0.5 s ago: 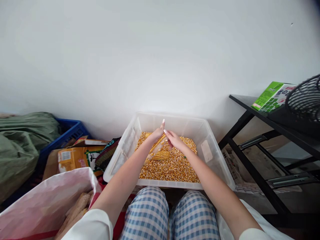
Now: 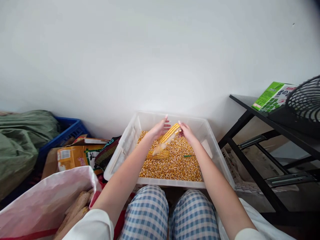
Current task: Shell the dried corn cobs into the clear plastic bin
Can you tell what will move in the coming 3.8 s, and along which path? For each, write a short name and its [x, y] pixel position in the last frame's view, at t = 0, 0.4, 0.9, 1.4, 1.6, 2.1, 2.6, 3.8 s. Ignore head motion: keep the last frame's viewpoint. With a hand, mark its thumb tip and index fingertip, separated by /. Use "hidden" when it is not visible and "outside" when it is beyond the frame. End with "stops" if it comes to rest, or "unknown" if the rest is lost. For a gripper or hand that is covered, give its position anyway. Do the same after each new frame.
dried corn cob: [167, 138] [177, 124] [170, 123] [171, 124] [171, 124] [180, 126] [175, 123] [176, 123]
left hand: [168, 118]/[170, 123] [174, 138]/[173, 136] [163, 133]/[161, 132] [165, 132]/[164, 131] [165, 132]/[164, 131] [178, 135]/[173, 137] [175, 131]/[171, 133] [178, 133]/[175, 135]
right hand: [180, 122]/[178, 127] [192, 118]/[190, 118] [179, 126]/[182, 117] [182, 126]/[185, 119] [183, 123]/[187, 118] [191, 122]/[192, 119] [188, 126]/[187, 127] [177, 124]/[176, 125]

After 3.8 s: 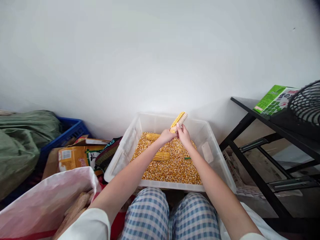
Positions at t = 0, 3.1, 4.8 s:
dried corn cob: [177, 125] [188, 137] [188, 135]
left hand: [179, 135]/[176, 137] [187, 149]/[185, 149] [188, 149]/[184, 146]
right hand: [178, 126]/[177, 126] [210, 126]/[199, 125] [203, 124]/[190, 126]

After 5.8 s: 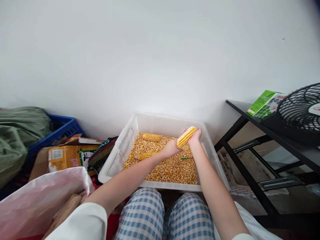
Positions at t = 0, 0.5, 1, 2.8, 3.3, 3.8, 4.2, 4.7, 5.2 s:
left hand: [183, 152]/[181, 146] [186, 152]/[180, 151] [183, 148]/[181, 144] [180, 143]/[181, 142] [178, 149]/[179, 149] [173, 145]/[173, 144] [177, 152]/[177, 152] [176, 146]/[177, 145] [180, 146]/[179, 144]
right hand: [200, 128]/[190, 128] [198, 125]/[190, 127] [193, 125]/[184, 126] unknown

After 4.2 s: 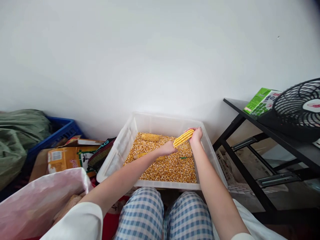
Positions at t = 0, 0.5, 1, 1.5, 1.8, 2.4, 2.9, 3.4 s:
dried corn cob: [180, 140] [181, 137] [181, 135] [178, 135] [179, 133] [179, 135] [180, 136] [177, 132]
left hand: [176, 152]/[176, 151] [175, 145]/[175, 144] [178, 146]/[178, 144] [181, 145]/[181, 139] [181, 145]/[180, 138] [179, 147]/[180, 146] [176, 144]/[177, 143] [177, 144]/[177, 142]
right hand: [200, 128]/[193, 128] [196, 129]/[187, 129] [194, 125]/[185, 127] [189, 129]/[178, 130] [188, 125]/[180, 127] [190, 126]/[179, 129] [192, 127]/[181, 128] [189, 122]/[181, 126]

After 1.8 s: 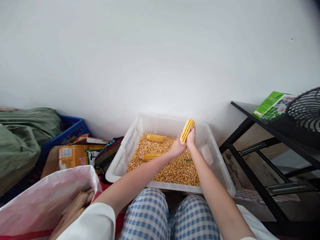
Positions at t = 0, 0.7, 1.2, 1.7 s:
left hand: [187, 146]/[186, 139] [185, 149]/[186, 148] [181, 146]/[183, 145] [182, 145]/[182, 144]

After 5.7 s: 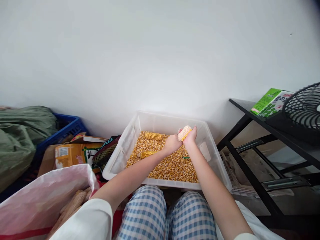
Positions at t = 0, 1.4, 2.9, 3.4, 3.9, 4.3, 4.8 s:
dried corn cob: [181, 137] [178, 138] [174, 141] [176, 142] [175, 141] [171, 139] [175, 140]
right hand: [195, 127]/[186, 127] [191, 127]/[183, 128] [188, 126]/[184, 128] [194, 124]/[186, 128] [195, 125]/[187, 130] [193, 126]/[184, 128] [191, 123]/[183, 128]

